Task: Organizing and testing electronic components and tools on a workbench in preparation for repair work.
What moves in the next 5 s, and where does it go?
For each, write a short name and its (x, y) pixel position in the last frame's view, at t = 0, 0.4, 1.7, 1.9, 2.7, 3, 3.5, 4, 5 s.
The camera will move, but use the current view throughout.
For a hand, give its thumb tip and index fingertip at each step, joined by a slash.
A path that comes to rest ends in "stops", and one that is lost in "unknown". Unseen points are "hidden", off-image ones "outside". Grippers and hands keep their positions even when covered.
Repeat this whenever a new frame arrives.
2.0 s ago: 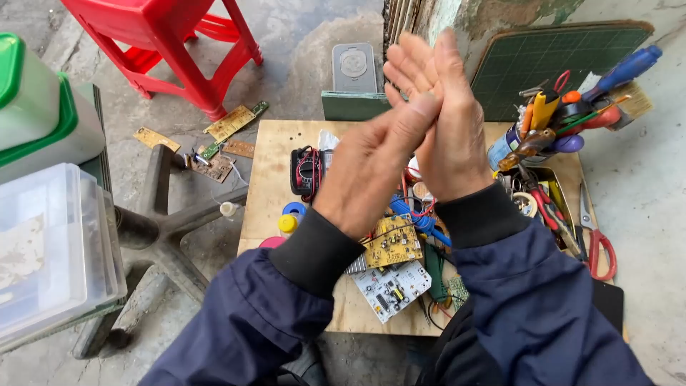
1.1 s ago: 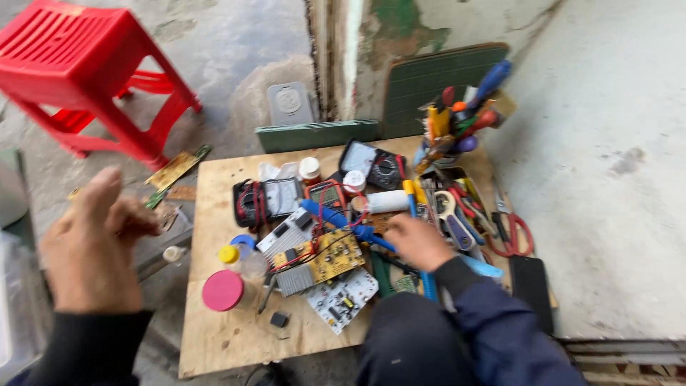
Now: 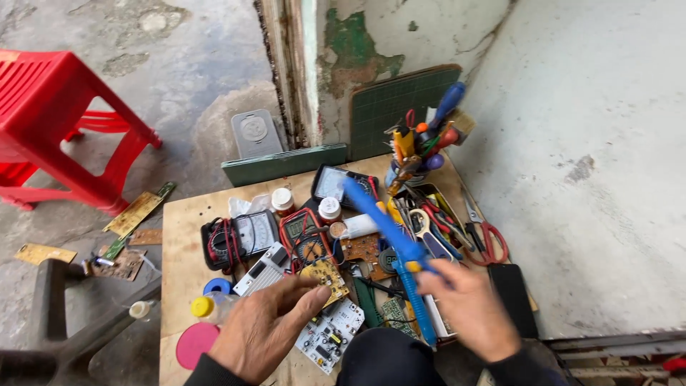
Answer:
large blue desoldering pump: (390, 231) (234, 247) (180, 236) (178, 235) (185, 243) (184, 242) (190, 238) (198, 242) (203, 250)
blue can full of tools: (400, 175) (400, 175) (424, 154) stops
yellow tin of pliers and screws: (431, 223) (431, 223) (431, 223) (431, 223) (425, 218) (433, 195) (444, 196) stops
red-handled scissors: (481, 231) (481, 231) (481, 231) (481, 231) (481, 231) (481, 231) (480, 233) (494, 229) (479, 89)
left hand: (324, 288)/(318, 286) (249, 231)/(256, 226) (203, 244)/(210, 238) (201, 242)/(207, 238) (204, 241)/(210, 236) (204, 246)/(209, 241) (209, 240)/(214, 238) (217, 234)/(218, 233) (223, 246)/(230, 242)
right hand: (423, 277)/(415, 276) (383, 223)/(370, 239) (450, 151)/(446, 145) (454, 150)/(451, 143) (453, 204)/(456, 213) (467, 185)/(467, 195) (500, 227)/(493, 231) (498, 244)/(513, 241) (498, 78)/(493, 87)

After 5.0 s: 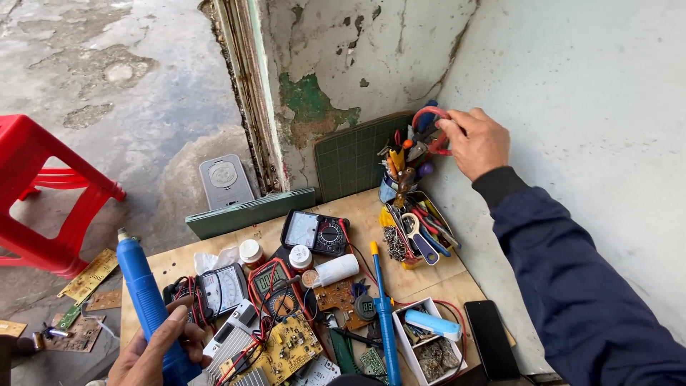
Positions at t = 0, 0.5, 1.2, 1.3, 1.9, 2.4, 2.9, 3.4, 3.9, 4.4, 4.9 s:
large blue desoldering pump: (156, 321) (169, 309) (154, 311) (168, 310) (164, 320) (170, 338) (163, 325) (163, 323) (161, 326) (167, 330) (170, 335)
red-handled scissors: (429, 133) (419, 146) (426, 147) stops
black smartphone: (491, 339) (491, 339) (491, 339) (491, 339) (491, 339) (491, 339) (491, 339) (482, 323) (473, 298) (479, 307) (479, 307)
light blue cylindrical battery: (433, 325) (433, 325) (433, 325) (433, 325) (433, 325) (433, 325) (413, 325) stops
left hand: (182, 308)/(191, 301) (191, 296)/(203, 292) (180, 302)/(188, 297) (191, 300)/(201, 294) (184, 298)/(196, 290) (193, 310)/(207, 304) (187, 303)/(196, 301) (187, 304)/(193, 302) (187, 303)/(192, 307) (190, 306)/(199, 308) (190, 314)/(198, 312)
right hand: (445, 121)/(443, 128) (431, 150)/(443, 124) (390, 249)/(383, 218) (391, 250)/(384, 217) (431, 241)/(435, 222) (462, 343)/(463, 326) (402, 340)/(422, 322) (471, 347)/(495, 325) (467, 320)/(479, 302) (454, 330)/(466, 340) (398, 347)/(385, 330)

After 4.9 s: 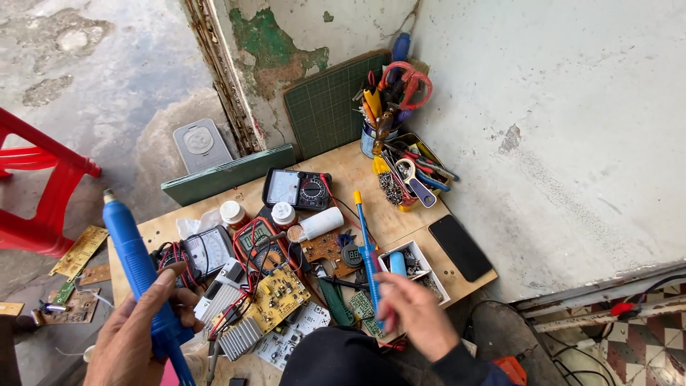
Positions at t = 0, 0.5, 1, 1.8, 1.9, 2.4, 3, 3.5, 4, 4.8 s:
large blue desoldering pump: (151, 295) (154, 302) (163, 296) (156, 294) (166, 286) (160, 292) (155, 287) (159, 263) (318, 233) (427, 123)
slim blue desoldering pump: (369, 257) (369, 257) (369, 257) (369, 257) (362, 259) (415, 298) (462, 145) (422, 133) stops
white box of small parts: (414, 272) (414, 272) (412, 281) (428, 244) stops
left hand: (168, 273)/(179, 272) (173, 284)/(194, 282) (184, 277)/(200, 274) (168, 271)/(186, 272) (178, 271)/(199, 269) (168, 270)/(189, 270) (170, 274)/(188, 270) (166, 242)/(182, 241) (315, 219)/(326, 220) (184, 266)/(201, 248)
right hand: (385, 289)/(372, 276) (305, 328)/(334, 338) (436, 301)/(441, 288) (412, 293)/(411, 284) (378, 292)/(386, 275) (419, 322)/(425, 322) (439, 141)/(445, 138) (427, 151)/(448, 143) (414, 295)/(394, 274) (442, 125)/(441, 134)

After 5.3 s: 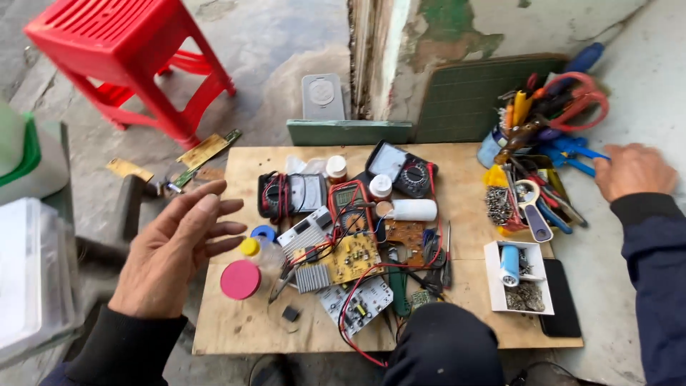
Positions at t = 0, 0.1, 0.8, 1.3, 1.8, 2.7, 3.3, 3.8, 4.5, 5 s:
yellow circuit board with heatsink: (341, 261) (341, 261) (341, 261) (347, 265) (346, 269) (325, 322) (297, 360) (175, 303) (226, 176) (254, 190)
red and black test leads: (330, 241) (330, 241) (330, 241) (330, 241) (314, 235) (340, 268) stops
left hand: (209, 201)/(225, 186) (197, 221)/(212, 204) (305, 294)/(299, 291) (316, 277)/(308, 283) (317, 283)/(308, 289) (279, 342)/(272, 334) (234, 344)/(246, 351) (56, 305)/(101, 275) (221, 130)/(211, 136) (240, 157)/(236, 160)
right hand: (598, 157)/(607, 150) (603, 154)/(623, 134) (386, 270)/(383, 263) (421, 283)/(415, 262) (336, 240)/(333, 230) (401, 252)/(396, 244) (359, 289)/(357, 256) (395, 264)/(381, 248) unknown

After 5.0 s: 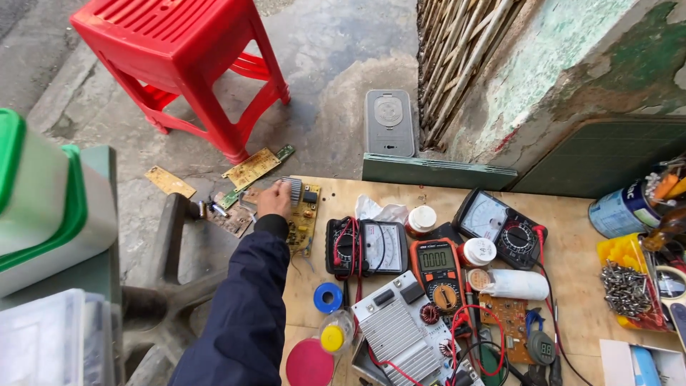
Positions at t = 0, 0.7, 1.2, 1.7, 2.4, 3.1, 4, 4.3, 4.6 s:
clear bottle with yellow cap: (337, 333) (337, 333) (337, 333) (305, 315) (432, 257) (563, 204) (505, 188) stops
black analog multimeter: (501, 228) (501, 228) (501, 228) (501, 228) (501, 228) (478, 225) (533, 219) (577, 206) (578, 195)
red and black test leads: (450, 348) (450, 348) outside outside outside stops
left hand: (289, 179)/(282, 180) (292, 365)/(298, 350) outside (298, 325)/(248, 292) (460, 270)/(437, 233) (451, 206)/(433, 197) (544, 218)/(521, 194) (582, 194)/(575, 170) (586, 187)/(590, 162)
right hand: outside/(471, 371) outside/(440, 367) outside outside (490, 314)/(491, 235) (549, 209)/(580, 205) (564, 206)/(564, 205) (579, 222)/(559, 227) (543, 214)/(535, 225)

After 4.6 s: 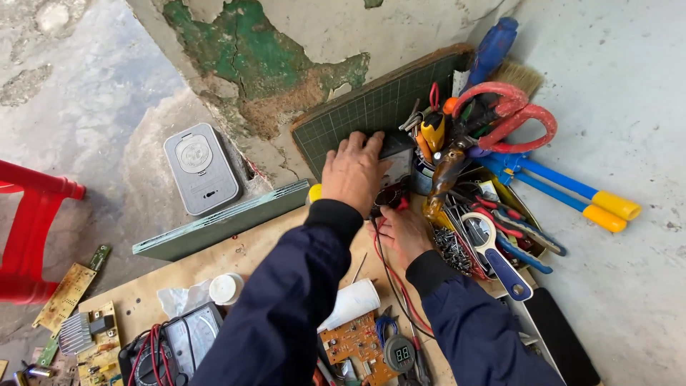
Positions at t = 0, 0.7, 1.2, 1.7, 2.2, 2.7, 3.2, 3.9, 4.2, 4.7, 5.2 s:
black analog multimeter: (392, 172) (375, 184) stops
white circuit board with large heatsink: outside outside outside outside outside outside outside outside outside outside (219, 371)
left hand: (388, 165)/(379, 137) (290, 271)/(296, 204) outside outside outside outside outside outside outside outside outside
right hand: (376, 202)/(382, 210) (383, 220)/(389, 220) (383, 381)/(373, 361) outside outside outside outside outside outside outside outside

